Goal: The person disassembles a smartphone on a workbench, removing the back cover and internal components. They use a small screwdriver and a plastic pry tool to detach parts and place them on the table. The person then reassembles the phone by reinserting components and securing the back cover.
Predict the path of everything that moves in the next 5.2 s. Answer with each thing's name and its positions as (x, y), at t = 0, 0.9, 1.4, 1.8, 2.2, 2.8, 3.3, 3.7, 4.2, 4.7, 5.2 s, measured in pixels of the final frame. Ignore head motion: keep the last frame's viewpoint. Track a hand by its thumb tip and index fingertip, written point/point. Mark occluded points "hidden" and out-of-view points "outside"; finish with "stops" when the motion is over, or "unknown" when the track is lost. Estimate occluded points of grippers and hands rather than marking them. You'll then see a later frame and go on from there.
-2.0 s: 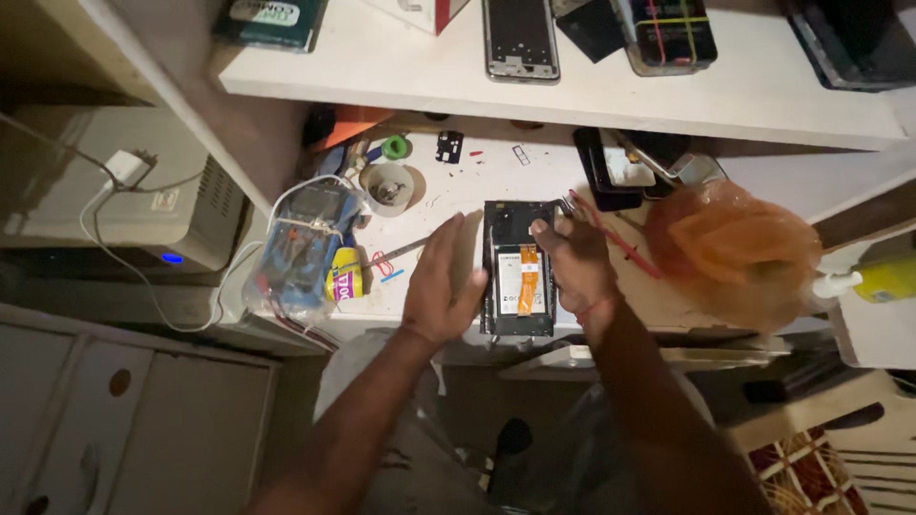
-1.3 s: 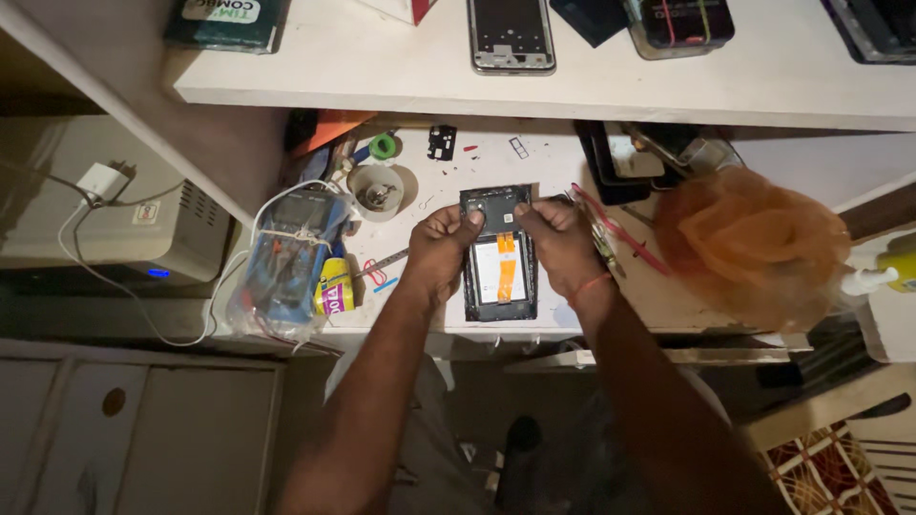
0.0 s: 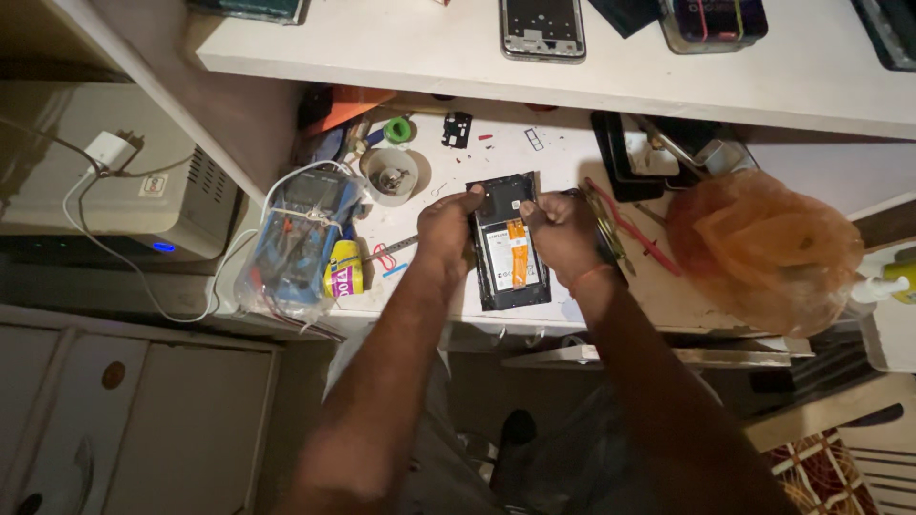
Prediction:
opened black smartphone with orange flex cable: (508, 242) (513, 247) (512, 244) (510, 244) (510, 245) (509, 243) (507, 245) (517, 246) (500, 263) stops
black plastic motherboard cover: (502, 200) (501, 203) (501, 201) (500, 201) (501, 203) (500, 200) (500, 201) (508, 204) (490, 220) stops
left hand: (478, 188)/(484, 194) (503, 218)/(499, 207) (500, 216)/(494, 203) (493, 230)/(496, 208) (494, 230)/(498, 206) (500, 225)/(499, 201) (477, 212)/(488, 203) (475, 198)/(475, 195) (481, 253)/(478, 227) (478, 265)/(460, 225) (475, 270)/(457, 233)
right hand: (522, 206)/(517, 217) (514, 185)/(509, 198) (518, 207)/(525, 216) (506, 217)/(506, 210) (505, 221)/(506, 207) (502, 220)/(502, 205) (520, 216)/(510, 207) (523, 217)/(512, 207) (507, 233)/(515, 228) (607, 239)/(602, 241) (571, 241)/(570, 237)

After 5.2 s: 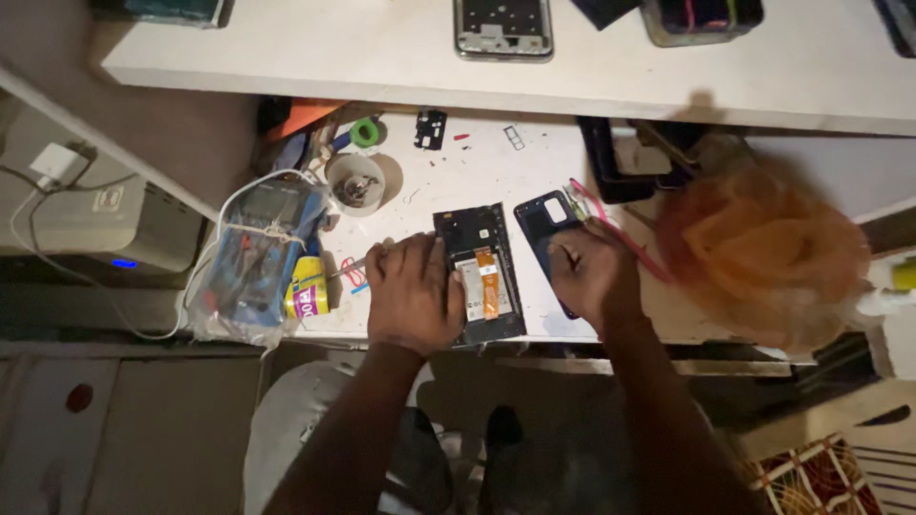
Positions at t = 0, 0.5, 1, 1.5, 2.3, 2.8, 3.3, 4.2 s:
right hand: (557, 245)/(556, 241) (556, 241)/(556, 247) (553, 245)/(556, 253) (560, 235)/(557, 229) (475, 249)/(467, 245) (479, 252)/(467, 249) (471, 243)/(464, 239) (585, 250)/(594, 253)

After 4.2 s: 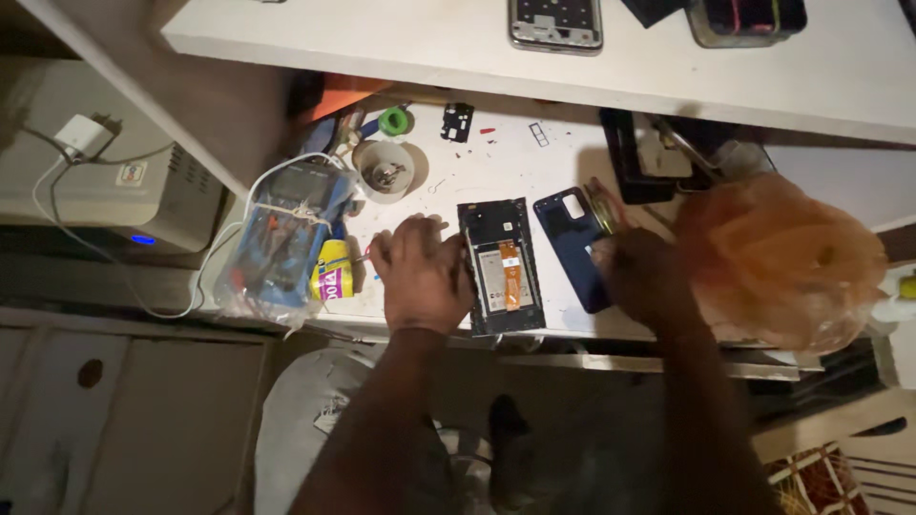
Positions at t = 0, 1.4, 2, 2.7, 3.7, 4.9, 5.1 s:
left hand: (462, 265)/(459, 239) (463, 279)/(462, 223) (466, 283)/(467, 227) (468, 282)/(469, 227) (470, 281)/(470, 227) (464, 285)/(465, 228) (462, 286)/(464, 230)
right hand: (599, 250)/(608, 253) (577, 236)/(580, 253) (517, 206)/(520, 210) (508, 205)/(504, 207) (515, 217)/(497, 203) (585, 243)/(588, 237) (571, 247)/(569, 237)

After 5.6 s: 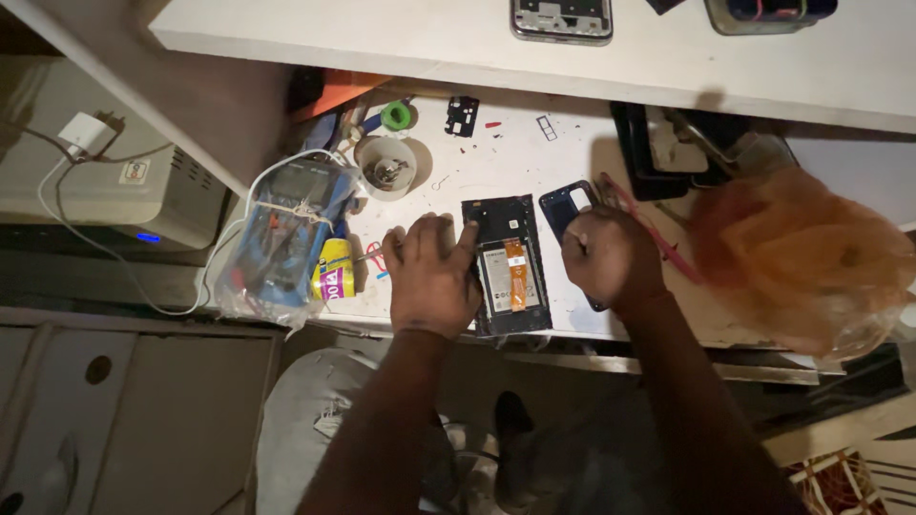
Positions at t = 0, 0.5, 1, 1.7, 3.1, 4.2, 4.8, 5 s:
right hand: (575, 236)/(574, 242) (527, 207)/(532, 218) (519, 200)/(520, 203) (527, 202)/(513, 197) (531, 226)/(515, 209) (579, 242)/(577, 241) (575, 230)/(571, 235) (570, 232)/(574, 236)

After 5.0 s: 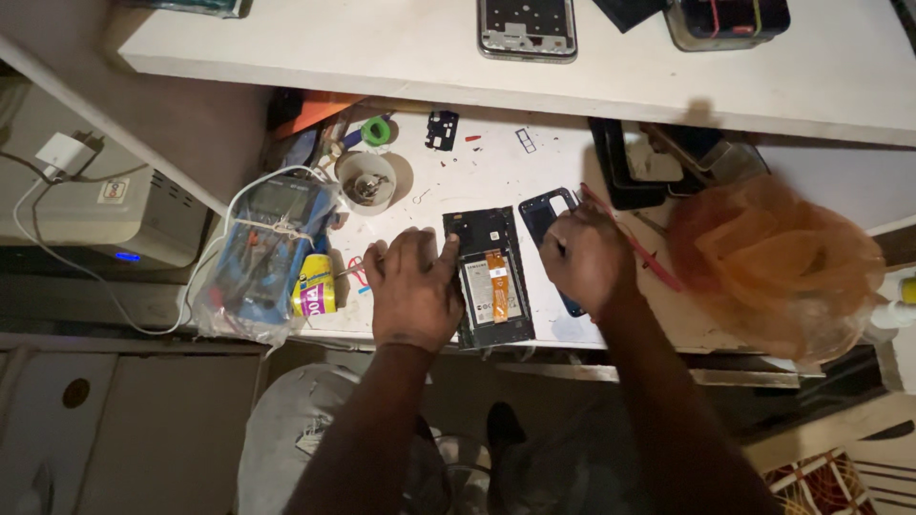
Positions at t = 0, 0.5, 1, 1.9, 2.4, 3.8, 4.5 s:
small gold screwdriver: hidden hidden (596, 225) (596, 225) (596, 225) (596, 225) (626, 222)
right hand: (553, 242)/(557, 246) (551, 235)/(553, 241) (520, 240)/(525, 243) (533, 245)/(515, 240) (552, 244)/(536, 235) (609, 255)/(616, 269) (650, 205)/(659, 220)

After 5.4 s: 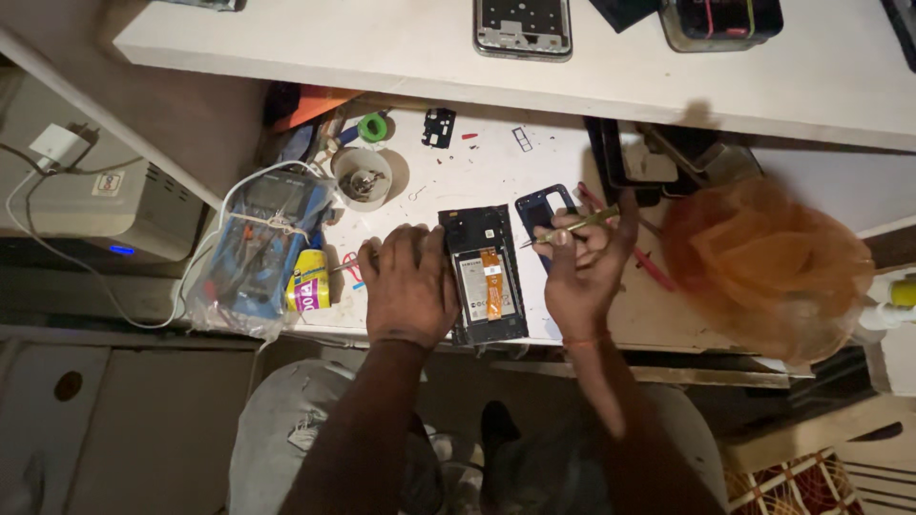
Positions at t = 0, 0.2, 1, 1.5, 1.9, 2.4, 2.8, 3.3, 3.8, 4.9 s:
small gold screwdriver: (575, 226) (560, 223) (551, 220) (545, 220) (537, 217) (539, 218) (534, 218) (536, 219) (529, 221) (529, 187)
right hand: (564, 231)/(627, 190) (548, 229)/(605, 188) (538, 230)/(584, 188) (534, 231)/(573, 185) (519, 229)/(553, 187) (499, 229)/(538, 195) (518, 222)/(531, 187) (517, 230)/(539, 209) (510, 218)/(511, 207) (512, 192)/(526, 155)

